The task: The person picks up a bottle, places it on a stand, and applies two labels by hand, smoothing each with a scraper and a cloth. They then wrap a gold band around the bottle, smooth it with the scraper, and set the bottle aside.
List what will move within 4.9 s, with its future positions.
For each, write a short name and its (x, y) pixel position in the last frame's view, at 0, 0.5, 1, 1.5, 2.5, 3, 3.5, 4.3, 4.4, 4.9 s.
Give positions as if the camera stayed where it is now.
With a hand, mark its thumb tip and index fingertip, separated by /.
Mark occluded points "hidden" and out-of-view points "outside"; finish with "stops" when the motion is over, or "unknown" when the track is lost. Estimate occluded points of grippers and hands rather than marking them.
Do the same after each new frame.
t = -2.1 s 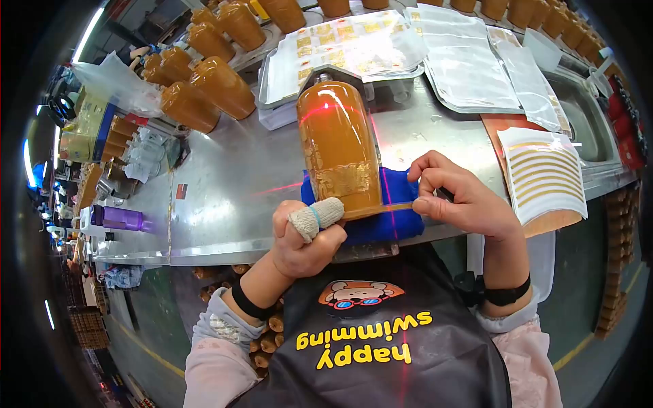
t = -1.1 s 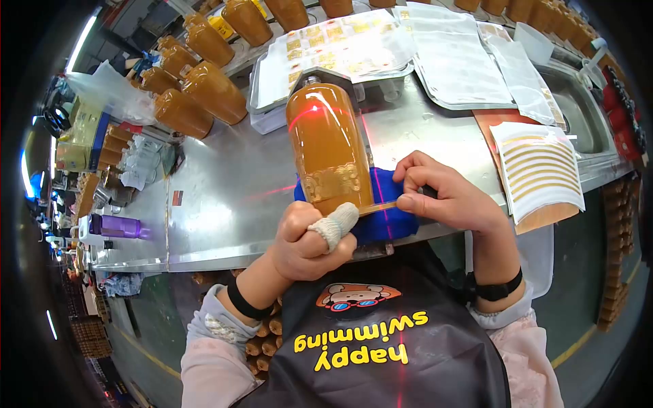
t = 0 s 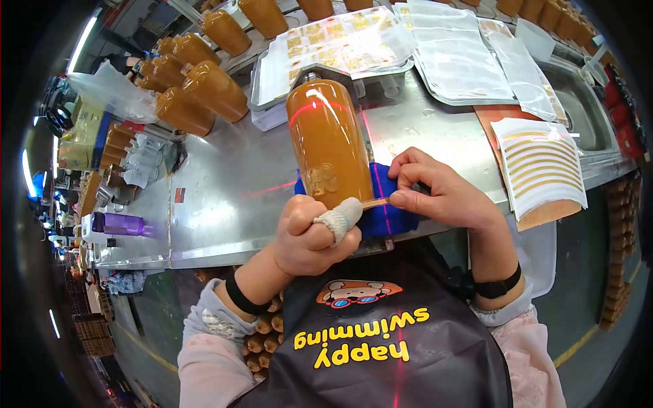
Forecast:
thin gold band: (371, 204) (359, 208) (350, 210) (353, 210) (358, 209) (343, 213) stops
dark green scraper: (421, 189) (425, 191) (418, 187) (425, 188) (396, 200) (394, 203) stops
left hand: (340, 236)/(348, 236) (349, 210)/(322, 156) (336, 215)/(298, 174) (356, 228)/(372, 223) (343, 203)/(309, 158) (328, 229)/(295, 190) (361, 241)/(361, 238) (355, 235)/(364, 234) (323, 237)/(314, 226) (353, 231)/(363, 229)
right hand: (394, 205)/(404, 197) (396, 207)/(410, 202) (388, 203)/(399, 197) (398, 197)/(414, 196) (373, 214)/(386, 196) (371, 211)/(388, 196) (369, 212)/(385, 198) stops

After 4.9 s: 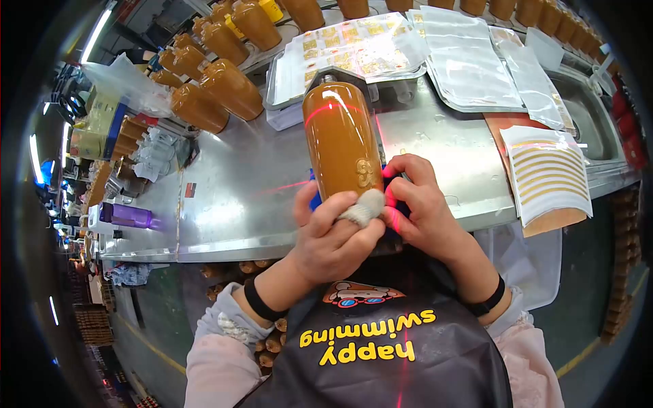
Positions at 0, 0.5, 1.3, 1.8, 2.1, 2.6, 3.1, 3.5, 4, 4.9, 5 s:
dark green scraper: (402, 207) (385, 196) (392, 198) (393, 200) (411, 186) (357, 227) (396, 205) (423, 194) (425, 196) (383, 199) (386, 199)
left hand: (364, 230)/(373, 228) (351, 209)/(324, 159) (363, 207)/(322, 152) (356, 216)/(308, 162) (349, 213)/(314, 147) (350, 210)/(307, 150) (340, 205)/(307, 151) (346, 235)/(354, 222) (332, 228)/(333, 220) (367, 213)/(314, 152) (363, 216)/(311, 158)
right hand: (380, 212)/(392, 197) (383, 185)/(386, 165) (387, 189)/(389, 174) (390, 190)/(393, 173) (407, 177)/(412, 158) (379, 239)/(356, 231) (393, 201)/(393, 189) (423, 184)/(424, 170) (424, 184)/(424, 172) (380, 191)/(387, 178) (382, 191)/(389, 179)

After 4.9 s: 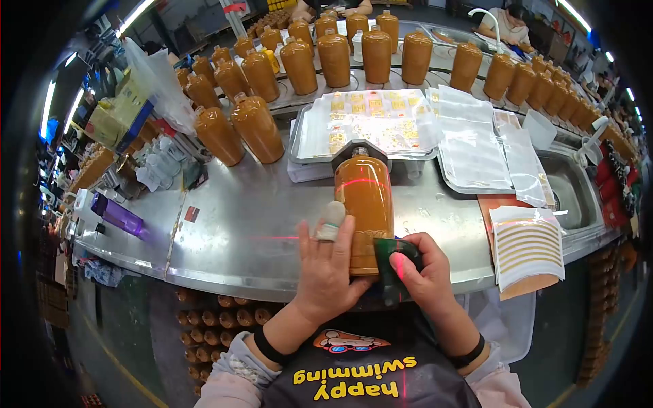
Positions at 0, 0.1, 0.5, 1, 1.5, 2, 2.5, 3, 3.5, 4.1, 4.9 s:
dark green scraper: (393, 264) (394, 264) (433, 255) hidden hidden hidden hidden hidden hidden hidden hidden
long white cover sheet: (520, 163) (520, 163) (520, 163) (523, 166) (522, 165) (523, 163) (525, 163) (578, 172) (517, 305) stops
long sheet of gold labels: (507, 119) (507, 119) (507, 119) (507, 119) (507, 119) (507, 119) (507, 119) (507, 119) (507, 119) (507, 119) (522, 159)
left hand: (376, 275)/(346, 217) (371, 276)/(338, 221) (375, 276)/(336, 217) (367, 267)/(331, 214) (351, 280)/(315, 226) (359, 267)/(323, 218) unknown
right hand: (392, 258)/(397, 248) (394, 258)/(399, 248) (436, 251)/(438, 235) (538, 155)/(535, 152) (525, 147)/(526, 142) (522, 199)/(525, 187) (528, 186)/(529, 185) (620, 202)/(618, 195) (573, 317)/(571, 317) (555, 201)/(546, 191) (541, 205)/(541, 196)

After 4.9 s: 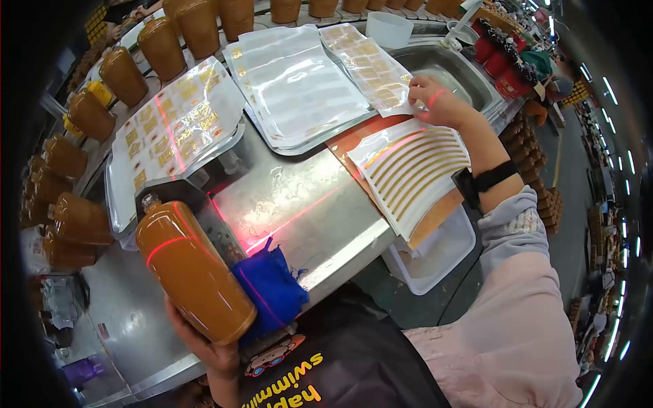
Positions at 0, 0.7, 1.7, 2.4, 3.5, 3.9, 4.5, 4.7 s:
amber ceramic bottle: (194, 269) (194, 270) (194, 269) (195, 269) (196, 269) (194, 270) (171, 311) (171, 311)
clear label with gold characters: hidden hidden hidden hidden (341, 73) (280, 81) (179, 304) (179, 301)
left hand: (228, 335)/(166, 293) (229, 335)/(168, 293) (228, 334)/(166, 294) (231, 335)/(166, 293) (236, 328)/(170, 292) (244, 329)/(171, 293) (179, 313)/(174, 303) (209, 334)/(165, 307)
right hand: (417, 113)/(413, 103) (417, 98)/(416, 94) (399, 42)/(399, 40) (445, 95)/(446, 100) (346, 78)/(351, 70) (301, 75)/(300, 72) (184, 297)/(183, 293) (190, 288)/(188, 286)

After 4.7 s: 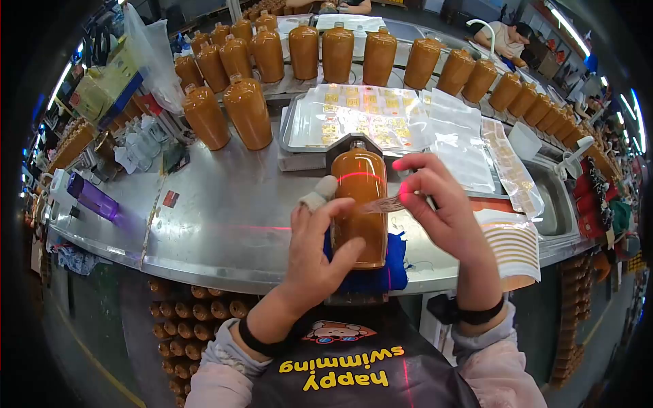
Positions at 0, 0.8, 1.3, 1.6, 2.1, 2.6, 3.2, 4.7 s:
clear label with gold characters: (377, 205) (359, 196) stops
left hand: (365, 244)/(348, 205) (358, 196)/(329, 167) (352, 189)/(330, 163) (348, 178)/(335, 162) (346, 176)/(334, 159) (355, 190)/(331, 160) (344, 183)/(329, 161) (341, 197)/(329, 171)
right hand: (403, 200)/(406, 198) (379, 171)/(379, 158) (370, 218)/(368, 181) (368, 217)/(368, 180) (370, 212)/(374, 173) (370, 218)/(371, 182) (379, 216)/(378, 177) (392, 164)/(396, 155)

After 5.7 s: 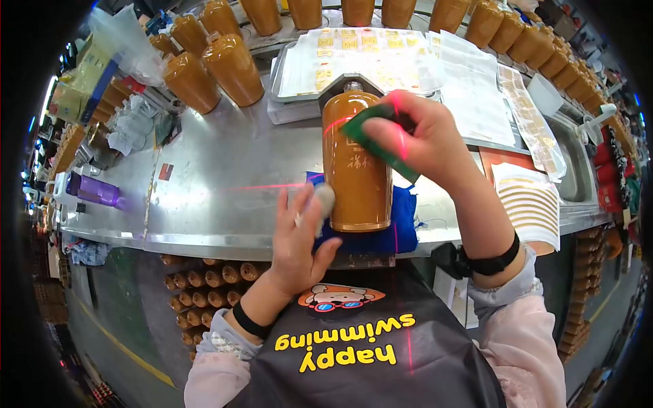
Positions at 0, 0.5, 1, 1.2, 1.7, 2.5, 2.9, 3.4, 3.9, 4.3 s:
amber ceramic bottle: (357, 161) (357, 161) (354, 160) (354, 159) (326, 140) (160, 298) (177, 265) (195, 256) hidden hidden
dark green scraper: (377, 140) (383, 143) (335, 144) (369, 125) hidden hidden hidden hidden hidden hidden
amber ceramic bottle: (262, 14) (262, 14) (262, 14) (262, 14) outside outside outside (498, 3) (272, 210) (331, 179)
left hand: (338, 239)/(316, 194) (359, 242)/(383, 221) (345, 229)/(321, 170) (314, 163)/(312, 139) (321, 108)/(321, 103) (149, 295)/(147, 298) (169, 259)/(168, 261) (194, 254)/(192, 254) (242, 272)/(207, 223) (348, 245)/(310, 164)
right hand: (367, 129)/(373, 122) (377, 126)/(383, 121) (355, 157)/(359, 150) (371, 129)/(377, 118) outside outside outside unknown

